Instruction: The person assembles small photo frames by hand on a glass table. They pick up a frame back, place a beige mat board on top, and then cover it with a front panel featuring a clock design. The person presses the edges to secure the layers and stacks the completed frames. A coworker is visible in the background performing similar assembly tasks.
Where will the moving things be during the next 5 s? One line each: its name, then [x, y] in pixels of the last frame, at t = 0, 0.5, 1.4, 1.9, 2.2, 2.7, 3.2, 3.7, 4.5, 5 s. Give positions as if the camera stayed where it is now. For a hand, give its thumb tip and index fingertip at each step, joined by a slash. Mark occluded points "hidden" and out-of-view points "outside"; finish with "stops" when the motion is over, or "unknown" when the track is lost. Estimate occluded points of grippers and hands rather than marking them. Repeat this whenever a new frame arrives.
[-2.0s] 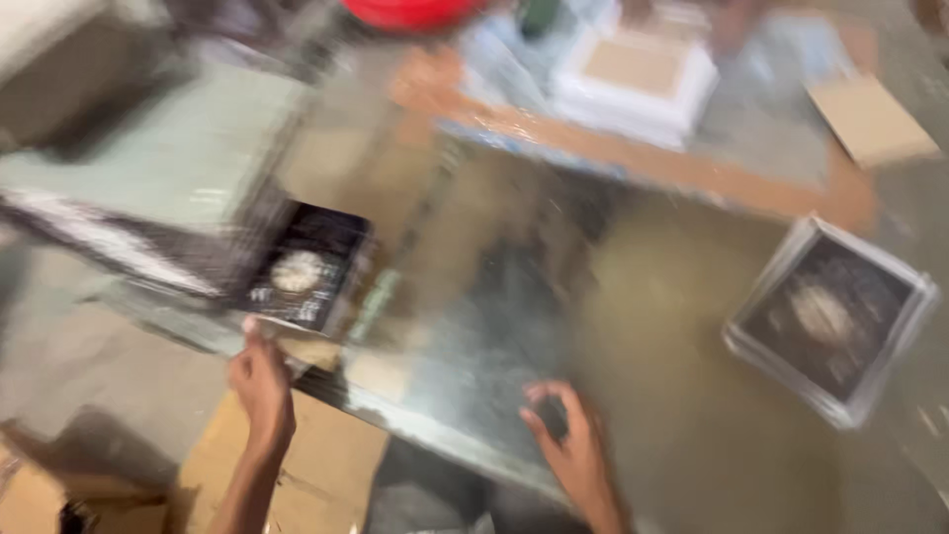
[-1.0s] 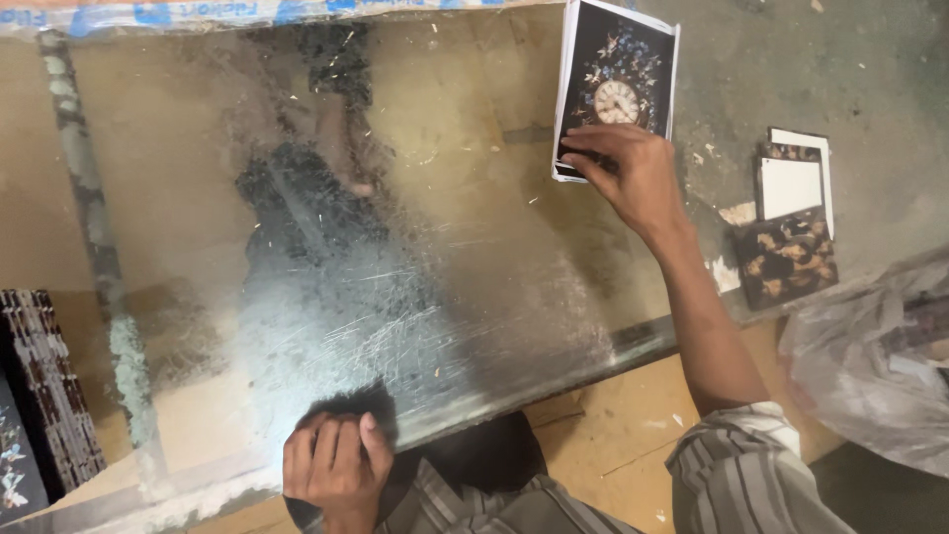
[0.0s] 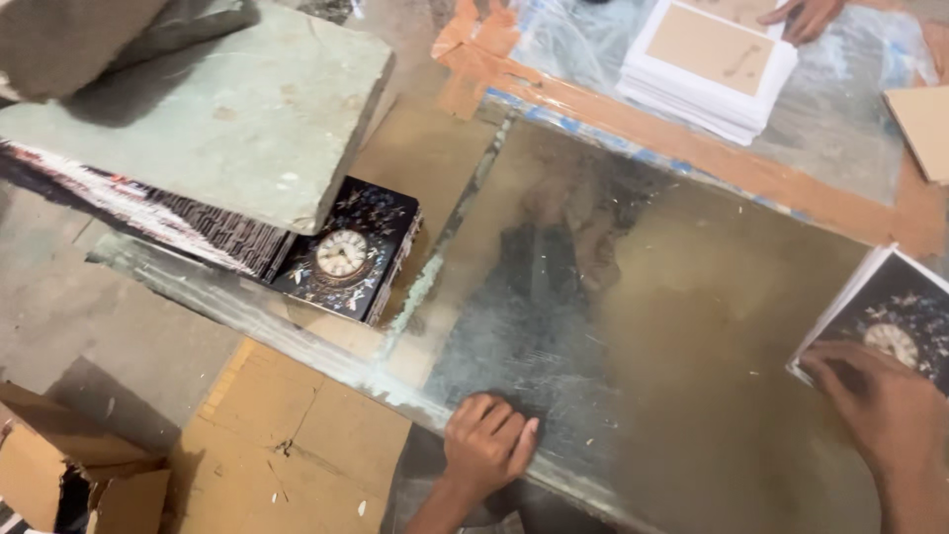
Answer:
clock-print cover with beige board backing: [891, 338] [891, 338] [891, 338] [891, 338] [891, 338] [891, 338] [893, 312] [904, 315] [897, 307] [882, 307]
left hand: [533, 420]/[518, 427] [531, 427]/[515, 434] [530, 427]/[513, 434] [533, 423]/[518, 432] [528, 410]/[517, 420] [896, 418]/[901, 411] [934, 435]/outside outside outside [920, 388]/[924, 383]
right hand: [812, 363]/[819, 357] [793, 367]/[802, 357] [793, 362]/[802, 350] [825, 378]/[844, 370] [885, 388]/[923, 377] [947, 437]/outside [929, 431]/outside [945, 438]/outside [913, 413]/[932, 413] [903, 413]/[924, 413]

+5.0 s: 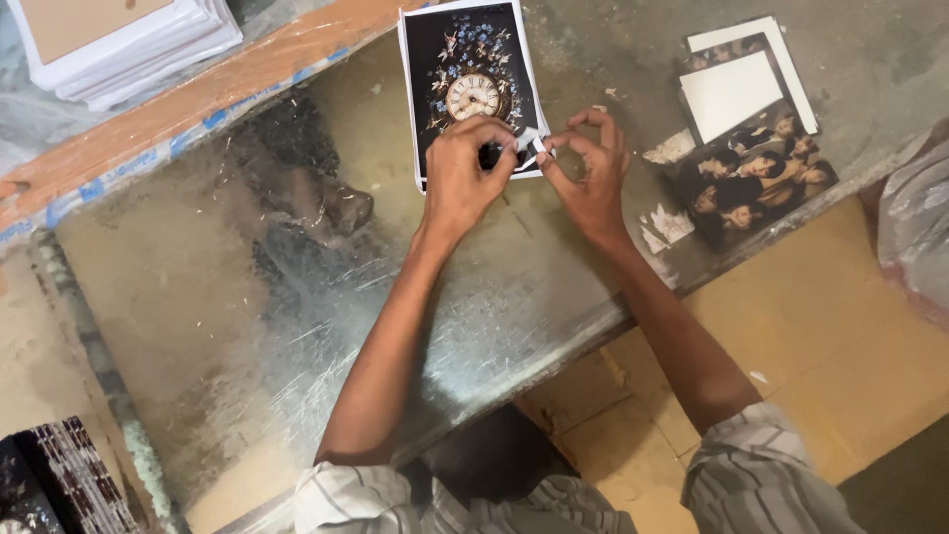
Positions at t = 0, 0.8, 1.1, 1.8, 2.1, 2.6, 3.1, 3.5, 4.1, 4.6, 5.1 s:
clock-print cover with beige board backing: [472, 90] [317, 329] [400, 403] [362, 440] [334, 386] [335, 404] [317, 412] [311, 427] [372, 444] [353, 386] [328, 398]
left hand: [508, 150]/[508, 142] [18, 442]/[89, 408] [185, 518]/[220, 489] [284, 485]/[303, 428] [238, 422]/[240, 384] [303, 421]/[269, 385] [262, 445]/[181, 429] [236, 418]/[211, 424] outside/[127, 439] [277, 423]/[281, 380] [253, 434]/[253, 384]
right hand: [538, 162]/[547, 148] [534, 231]/[554, 178] [474, 360]/[448, 320] [366, 410]/[344, 389] [317, 345]/[309, 327] [312, 406]/[277, 372] [331, 406]/[313, 339] [301, 453]/[278, 372] [380, 458]/[376, 424] [314, 399]/[309, 364] [328, 361]/[325, 335]

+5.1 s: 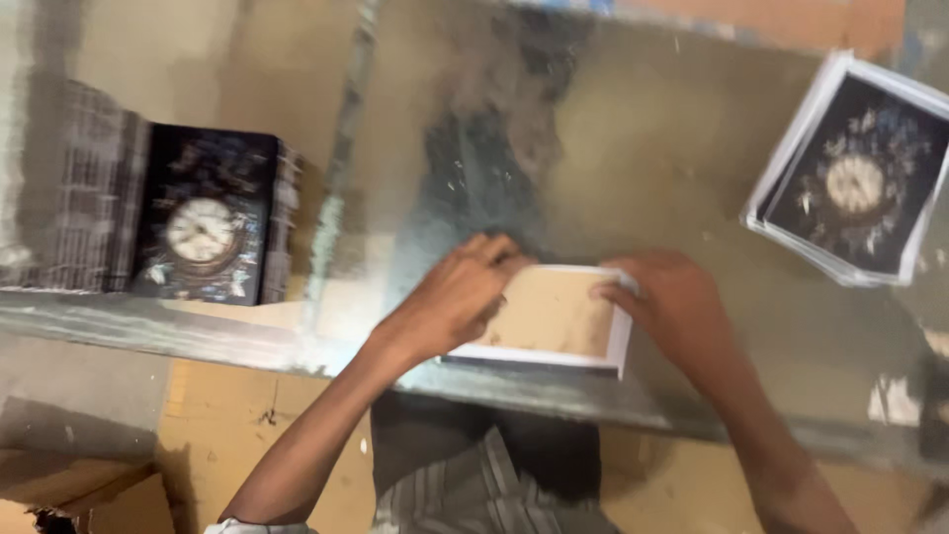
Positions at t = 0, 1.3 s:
clock-print cover with beige board backing: [543, 314] [542, 294]
right hand: [599, 292]/[607, 268] [548, 321]/[590, 247]

